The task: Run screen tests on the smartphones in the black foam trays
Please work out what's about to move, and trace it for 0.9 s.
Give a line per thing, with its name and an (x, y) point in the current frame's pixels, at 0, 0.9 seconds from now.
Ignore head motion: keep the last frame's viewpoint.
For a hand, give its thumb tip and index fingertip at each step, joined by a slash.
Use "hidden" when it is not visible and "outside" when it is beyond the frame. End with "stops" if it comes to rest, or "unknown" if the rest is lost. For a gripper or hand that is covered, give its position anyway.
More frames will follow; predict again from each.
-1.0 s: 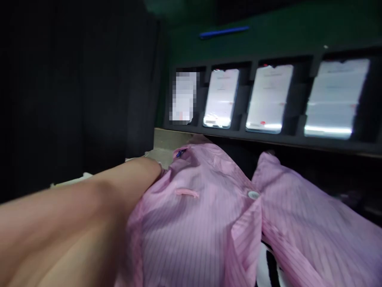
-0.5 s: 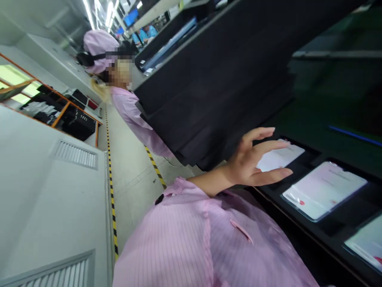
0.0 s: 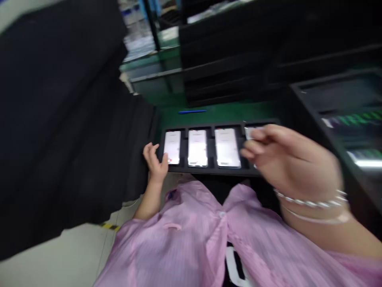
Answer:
right hand: (276, 130)/(270, 137) (252, 134)/(256, 140)

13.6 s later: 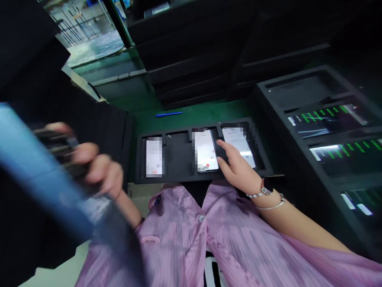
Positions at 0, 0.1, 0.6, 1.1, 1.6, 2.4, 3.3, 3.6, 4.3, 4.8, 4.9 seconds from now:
blue-backed smartphone: hidden (159, 150) (179, 156) stops
right hand: (217, 159)/(216, 142) (220, 165)/(216, 150) (208, 183)/(209, 163) (210, 181)/(209, 165) (237, 180)/(256, 157) (205, 182)/(206, 164) (221, 167)/(228, 148) (206, 155)/(212, 146) (214, 178)/(216, 165) (211, 158)/(214, 145) (212, 166)/(213, 150)

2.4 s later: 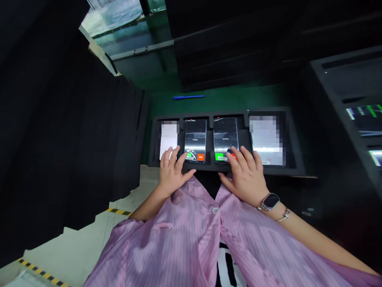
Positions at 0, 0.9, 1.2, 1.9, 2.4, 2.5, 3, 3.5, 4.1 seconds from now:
left hand: (193, 168)/(187, 153) (183, 158)/(175, 141) (197, 142)/(193, 132) (193, 169)/(187, 152) (196, 149)/(188, 129) (195, 155)/(187, 134) (191, 157)/(186, 145) (176, 154)/(168, 141) (168, 154)/(157, 140)
right hand: (220, 171)/(225, 152) (242, 158)/(254, 138) (225, 143)/(232, 135) (232, 168)/(235, 155) (233, 146)/(238, 132) (234, 155)/(237, 138) (222, 166)/(225, 152) (238, 167)/(245, 149) (246, 163)/(256, 141)

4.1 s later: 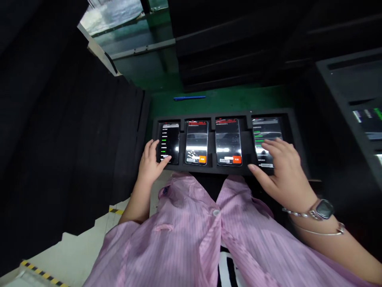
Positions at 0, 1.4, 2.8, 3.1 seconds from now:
left hand: (169, 156)/(158, 141) (168, 155)/(164, 151) (171, 165)/(165, 153) (171, 160)/(163, 145)
right hand: (250, 167)/(260, 144) (222, 166)/(230, 149) stops

